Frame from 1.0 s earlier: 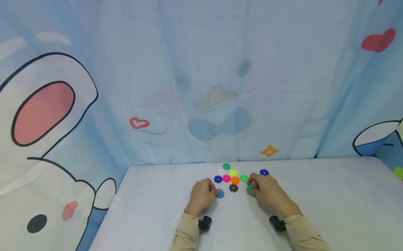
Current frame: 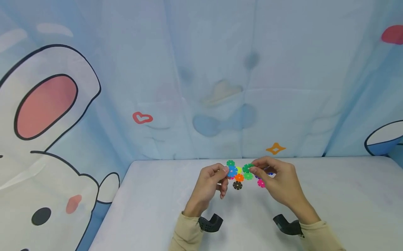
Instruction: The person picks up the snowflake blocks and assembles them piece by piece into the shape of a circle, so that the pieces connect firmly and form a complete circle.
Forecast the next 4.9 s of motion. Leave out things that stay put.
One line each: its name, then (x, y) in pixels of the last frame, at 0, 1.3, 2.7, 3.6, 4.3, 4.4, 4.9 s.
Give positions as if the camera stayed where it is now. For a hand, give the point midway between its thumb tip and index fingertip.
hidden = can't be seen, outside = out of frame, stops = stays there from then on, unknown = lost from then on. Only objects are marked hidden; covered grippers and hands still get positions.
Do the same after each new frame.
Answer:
light blue snowflake block: (232, 172) (236, 173) (216, 166) (230, 175) (231, 177) stops
green snowflake block: (247, 168) (241, 172) (223, 163) (237, 171) (238, 173) stops
brown snowflake block: (237, 185) (237, 185) (242, 197) (248, 167) (248, 171) stops
left hand: (239, 172) (244, 173) (225, 161) (239, 169) (241, 171) stops
right hand: (260, 167) (256, 170) (251, 195) (260, 164) (259, 166) stops

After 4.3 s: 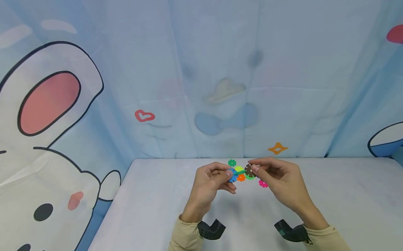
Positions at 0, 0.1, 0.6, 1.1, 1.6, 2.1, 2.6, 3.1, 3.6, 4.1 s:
light blue snowflake block: (232, 176) (232, 176) (234, 176) (232, 180) (226, 176) (229, 178) (228, 183) (235, 187) stops
green snowflake block: (240, 172) (240, 173) (241, 174) (238, 175) (226, 167) (226, 169) (226, 174) (235, 177) stops
brown snowflake block: (249, 170) (250, 171) (249, 172) (244, 171) (227, 159) (223, 160) (225, 166) (235, 169) stops
pink snowflake block: (264, 183) (264, 183) (264, 183) (264, 183) (263, 182) (265, 184) (258, 177) (250, 168) stops
left hand: (243, 170) (243, 171) (244, 170) (240, 174) (234, 173) (239, 168) (237, 167) (245, 170) stops
right hand: (261, 165) (260, 166) (259, 167) (259, 163) (273, 180) (273, 183) (268, 174) (263, 166) stops

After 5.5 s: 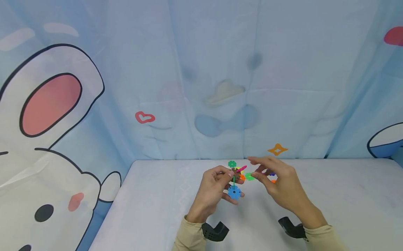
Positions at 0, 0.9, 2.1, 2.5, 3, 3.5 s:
light blue snowflake block: (234, 192) (212, 183) (210, 186) (214, 189) (214, 189) (206, 185)
green snowflake block: (234, 183) (211, 175) hidden hidden hidden hidden
brown snowflake block: (236, 174) (211, 166) (211, 171) (216, 174) (217, 175) (206, 169)
pink snowflake block: (242, 169) (216, 161) (220, 168) (225, 173) (225, 173) (214, 168)
orange snowflake block: (274, 181) (275, 185) (242, 164) (237, 168) (235, 170) (223, 163)
left hand: (245, 172) (224, 164) (226, 171) (231, 174) (231, 175) (221, 167)
right hand: (262, 166) (284, 183) (255, 162) (250, 167) (247, 170) (246, 161)

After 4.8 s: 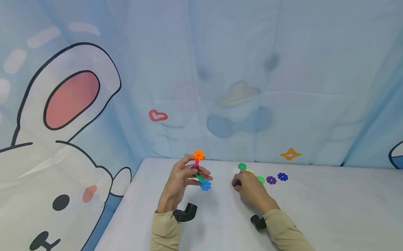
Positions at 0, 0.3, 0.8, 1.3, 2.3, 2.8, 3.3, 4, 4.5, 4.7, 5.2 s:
light blue snowflake block: (205, 185) (207, 186) (207, 189) (202, 190) (213, 199) (213, 201) (216, 202) (207, 196) (211, 197) stops
green snowflake block: (200, 178) (201, 180) (202, 183) (199, 184) (209, 191) (209, 193) (212, 193) (204, 189) (206, 191) stops
brown snowflake block: (196, 172) (195, 173) (199, 176) (197, 178) (208, 183) (208, 184) (210, 186) (201, 182) (204, 183) stops
pink snowflake block: (196, 164) (197, 166) (199, 168) (201, 171) (210, 174) (211, 175) (213, 176) (203, 174) (206, 176) (207, 176) (209, 178)
orange snowflake block: (199, 155) (199, 157) (202, 159) (205, 164) (216, 167) (217, 168) (219, 169) (208, 166) (210, 168) (211, 168) (214, 169)
dark blue snowflake block: (237, 183) (237, 184) (241, 185) (237, 166) (225, 165) (226, 167) (227, 168) (215, 163) (218, 164) (218, 165) (221, 166)
pink snowflake block: hidden hidden (240, 178) (240, 178) (240, 178) (240, 178) (240, 178) (242, 180) (243, 185) (244, 186) (241, 179)
left hand: (211, 162) (210, 159) (213, 162) (216, 164) (224, 166) (226, 166) (229, 166) (217, 162) (221, 164) (222, 164) (225, 166)
right hand: (244, 185) (245, 183) (249, 186) (247, 166) (238, 165) (240, 165) (241, 164) (248, 179) (250, 185) (251, 186) (251, 179)

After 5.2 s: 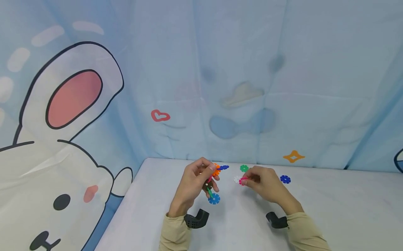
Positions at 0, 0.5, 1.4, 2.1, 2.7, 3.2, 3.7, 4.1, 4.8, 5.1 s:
light blue snowflake block: (214, 199) (218, 198) (222, 198) (223, 199) (221, 198) (221, 199) (216, 205) (222, 206) (228, 210) (231, 212)
green snowflake block: (210, 192) (214, 193) (217, 193) (219, 194) (214, 194) (213, 196) (210, 198) (214, 201) (220, 204) (223, 207)
brown snowflake block: (208, 185) (213, 187) hidden hidden (211, 187) (209, 191) (205, 193) (207, 195) (213, 199) (216, 202)
pink snowflake block: (212, 179) (215, 182) (219, 184) hidden hidden hidden (204, 184) (206, 186) hidden hidden
orange snowflake block: (216, 170) (221, 171) (225, 170) (225, 171) (211, 173) (207, 174) (205, 175) (206, 177) (213, 180) (216, 182)
dark blue snowflake block: (224, 167) (229, 168) (233, 170) (233, 169) (215, 166) (209, 167) (208, 169) (207, 170) hidden hidden
pink snowflake block: (243, 181) (241, 166) (243, 169) (241, 168) (223, 161) (216, 161) (214, 163) (212, 163) (221, 166) (223, 166)
white snowflake block: (237, 179) (237, 179) (237, 179) (237, 179) hidden hidden hidden (246, 172) (235, 166) (234, 166)
left hand: (228, 167) (233, 169) (237, 170) (236, 169) (223, 162) (222, 163) (217, 165) (219, 164) (229, 163) (231, 165)
right hand: (253, 181) (252, 165) (253, 167) (250, 167) (248, 170) (247, 188) (251, 190) (253, 173) (248, 166) (247, 167)

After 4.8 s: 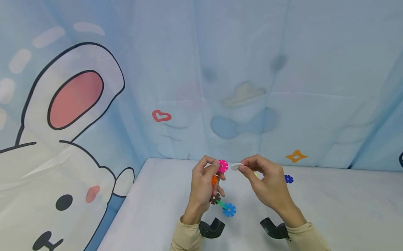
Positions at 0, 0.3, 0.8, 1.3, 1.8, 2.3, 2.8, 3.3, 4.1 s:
light blue snowflake block: (229, 210) (233, 212) (235, 214) (239, 218) (236, 220) (229, 212) (219, 206) stops
green snowflake block: (222, 204) (225, 207) (227, 208) (230, 212) (228, 214) (222, 206) (213, 201) stops
brown snowflake block: (215, 199) (218, 202) (220, 204) (222, 207) (221, 208) (215, 201) (206, 196) stops
orange snowflake block: (215, 180) (217, 182) (219, 183) (222, 185) (222, 186) (215, 182) (206, 179) (202, 178) (206, 179)
dark blue snowflake block: hidden hidden hidden hidden hidden (217, 175) (207, 171) (204, 170) hidden
pink snowflake block: (222, 166) (225, 166) (226, 167) (228, 169) (228, 170) (220, 167) (212, 164) (208, 163) (212, 165)
white snowflake block: (236, 166) (236, 166) (236, 167) (237, 168) (238, 169) (229, 165) (221, 162) (217, 161) (220, 163)
neon yellow snowflake block: (254, 176) (254, 176) (254, 176) (254, 176) (254, 176) (254, 176) (251, 175) (251, 185) (251, 171)
left hand: (231, 163) (232, 164) (233, 165) (235, 167) (235, 168) (229, 166) (221, 163) (217, 161) (222, 163)
right hand: (250, 166) (249, 167) (249, 167) (250, 169) (249, 170) (250, 165) (259, 182) (262, 186) (261, 171)

